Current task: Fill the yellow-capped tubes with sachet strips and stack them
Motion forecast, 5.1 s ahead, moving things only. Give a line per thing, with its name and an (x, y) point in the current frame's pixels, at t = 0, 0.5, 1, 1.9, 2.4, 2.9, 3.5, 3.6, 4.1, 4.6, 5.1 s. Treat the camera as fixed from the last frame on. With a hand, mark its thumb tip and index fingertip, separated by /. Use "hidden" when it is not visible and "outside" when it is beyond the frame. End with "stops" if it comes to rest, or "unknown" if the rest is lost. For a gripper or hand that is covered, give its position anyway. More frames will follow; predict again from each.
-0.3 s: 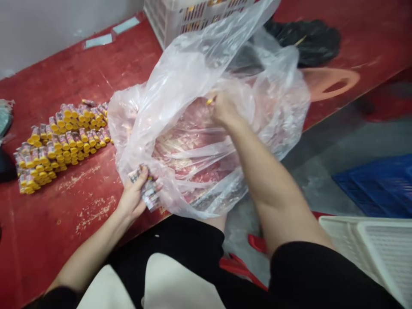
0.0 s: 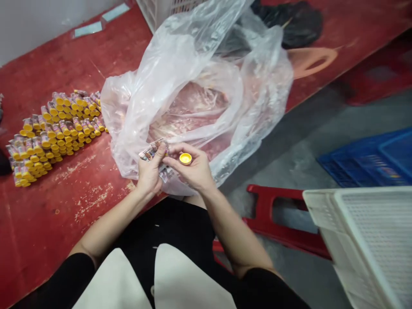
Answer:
bunch of printed sachet strips: (156, 159) (159, 182) (159, 184) (150, 184) (136, 189) (91, 176) (79, 187) (83, 185) (139, 160) (153, 177) (150, 180)
yellow-capped tube: (185, 159) (200, 173) (219, 184) (172, 182) (149, 178) (97, 164) hidden hidden hidden hidden hidden
yellow-capped tube: hidden hidden hidden (223, 100) (223, 100) (223, 100) (223, 100) (223, 100) (231, 97) (214, 130) (194, 171)
left hand: (168, 141)/(161, 146) (171, 159)/(164, 166) (164, 157)/(160, 165) (175, 183)/(162, 165) (147, 177)/(141, 156) (90, 161)/(93, 150) (76, 172)/(76, 167) (79, 170)/(80, 166) (142, 139)/(142, 143) (157, 161)/(154, 168) (156, 162)/(149, 163)
right hand: (169, 155)/(174, 153) (172, 170)/(177, 160) (216, 191)/(217, 169) (182, 198)/(180, 185) (160, 187)/(155, 183) (107, 168)/(98, 166) (132, 115)/(128, 113) (147, 109)/(144, 108) (204, 104)/(209, 109) unknown

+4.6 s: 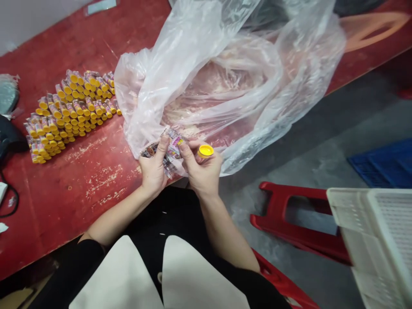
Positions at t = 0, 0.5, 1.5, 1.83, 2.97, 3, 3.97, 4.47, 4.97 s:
bunch of printed sachet strips: (164, 153) (161, 155) (161, 162) (160, 163) (155, 169) (155, 169) (84, 186) (128, 162) (137, 136)
large translucent plastic bag: (222, 86) (222, 86) (222, 86) (222, 86) (222, 86) (222, 86) (222, 86) (203, 102) (213, 105)
yellow-capped tube: (231, 112) (205, 153) (197, 166) (199, 169) (175, 160) (175, 161) (74, 123) hidden hidden
left hand: (170, 134)/(164, 144) (169, 135)/(161, 138) (169, 138)/(164, 146) (168, 135)/(164, 148) (173, 157)/(164, 149) (173, 158)/(163, 149) (77, 170)/(81, 172) (133, 144)/(132, 150) (144, 121)/(141, 127)

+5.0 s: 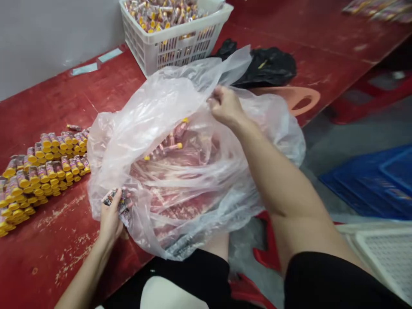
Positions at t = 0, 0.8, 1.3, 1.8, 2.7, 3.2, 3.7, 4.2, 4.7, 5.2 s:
bunch of printed sachet strips: (118, 203) (137, 237) (130, 247) (137, 241) (134, 245) (137, 256) (132, 248) (132, 250) (137, 251) (133, 249)
large translucent plastic bag: (193, 159) (195, 219) stops
yellow-capped tube: hidden (179, 207) (162, 237) (174, 243) (171, 243) (172, 247) (172, 252) (172, 258) (165, 257) (169, 262)
left hand: (125, 188)/(123, 189) (138, 213)/(137, 213) (144, 232)/(136, 232) (144, 224)/(139, 218) (131, 221)/(133, 225) (140, 237)/(140, 233) (134, 231)/(132, 228) (144, 242)/(137, 224) (143, 231)/(138, 226) (136, 227)/(135, 229)
right hand: (205, 102)/(203, 102) (165, 209)/(167, 200) (142, 241)/(154, 232) (164, 249)/(165, 230) (161, 253)/(166, 240) (150, 249)/(159, 238) unknown

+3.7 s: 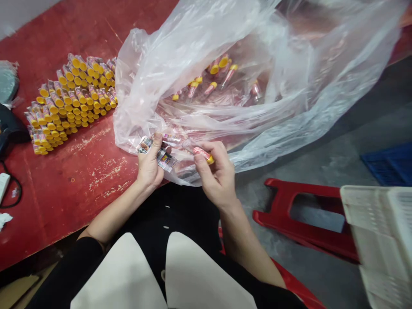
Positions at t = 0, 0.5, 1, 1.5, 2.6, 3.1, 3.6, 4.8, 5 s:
bunch of printed sachet strips: (158, 152) (160, 151) (163, 155) (160, 154) (164, 155) (165, 154) (176, 155) (189, 164) (202, 166)
yellow-capped tube: (199, 152) (199, 154) (192, 155) (195, 158) (206, 158) (205, 160) (210, 154) (212, 150) (227, 152)
left hand: (164, 131)/(158, 140) (175, 136)/(165, 132) (172, 135)/(165, 137) (165, 132)/(162, 139) (168, 131)/(165, 141) (181, 138)/(170, 133) (193, 137)/(174, 127) (221, 145)/(202, 148) (229, 152)/(210, 153)

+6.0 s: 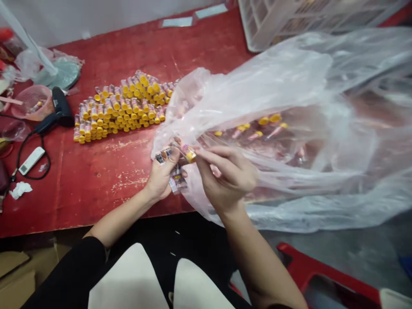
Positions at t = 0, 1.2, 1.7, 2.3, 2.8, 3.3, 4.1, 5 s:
bunch of printed sachet strips: (171, 165) (191, 116) (211, 72) (192, 135) (199, 146) (179, 134) (229, 186) (250, 188)
large translucent plastic bag: (283, 133) (329, 133) (350, 128) (328, 121) (323, 129) (333, 125) (385, 141) (385, 141)
yellow-capped tube: hidden hidden hidden hidden (245, 156) (311, 142) (274, 200) (304, 203)
left hand: (181, 147)/(183, 147) (201, 116)/(198, 113) (229, 82)/(222, 85) (202, 137)/(201, 130) (209, 149)/(210, 135) (194, 134)/(191, 131) (249, 164)/(252, 163) (290, 178)/(245, 175)
right hand: (197, 156)/(193, 152) (267, 55)/(261, 65) outside/(380, 40) (224, 183)/(209, 180) (239, 161)/(239, 150) (289, 145)/(285, 130) (253, 181)/(251, 178) (290, 180)/(268, 186)

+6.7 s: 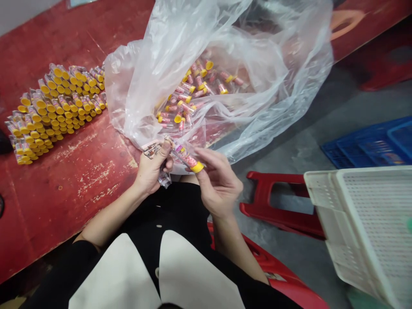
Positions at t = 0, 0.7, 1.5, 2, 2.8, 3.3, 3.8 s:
bunch of printed sachet strips: (157, 158) (89, 151) (133, 150) (155, 149) (150, 147) (146, 151) (122, 145)
yellow-capped tube: (185, 156) (96, 136) hidden hidden hidden hidden hidden
yellow-capped tube: hidden hidden (186, 115) (189, 145) (186, 152) (166, 140) (136, 133)
left hand: (175, 138)/(168, 152) (84, 127)/(95, 138) (136, 130)/(135, 137) (170, 131)/(161, 139) (161, 126)/(157, 141) (168, 139)/(157, 152) (134, 134)/(135, 140)
right hand: (196, 170)/(199, 154) (106, 137)/(102, 135) (181, 118)/(185, 113) (169, 141)/(174, 146) (177, 156)/(172, 131) (178, 154)/(174, 140) (146, 140)/(143, 133)

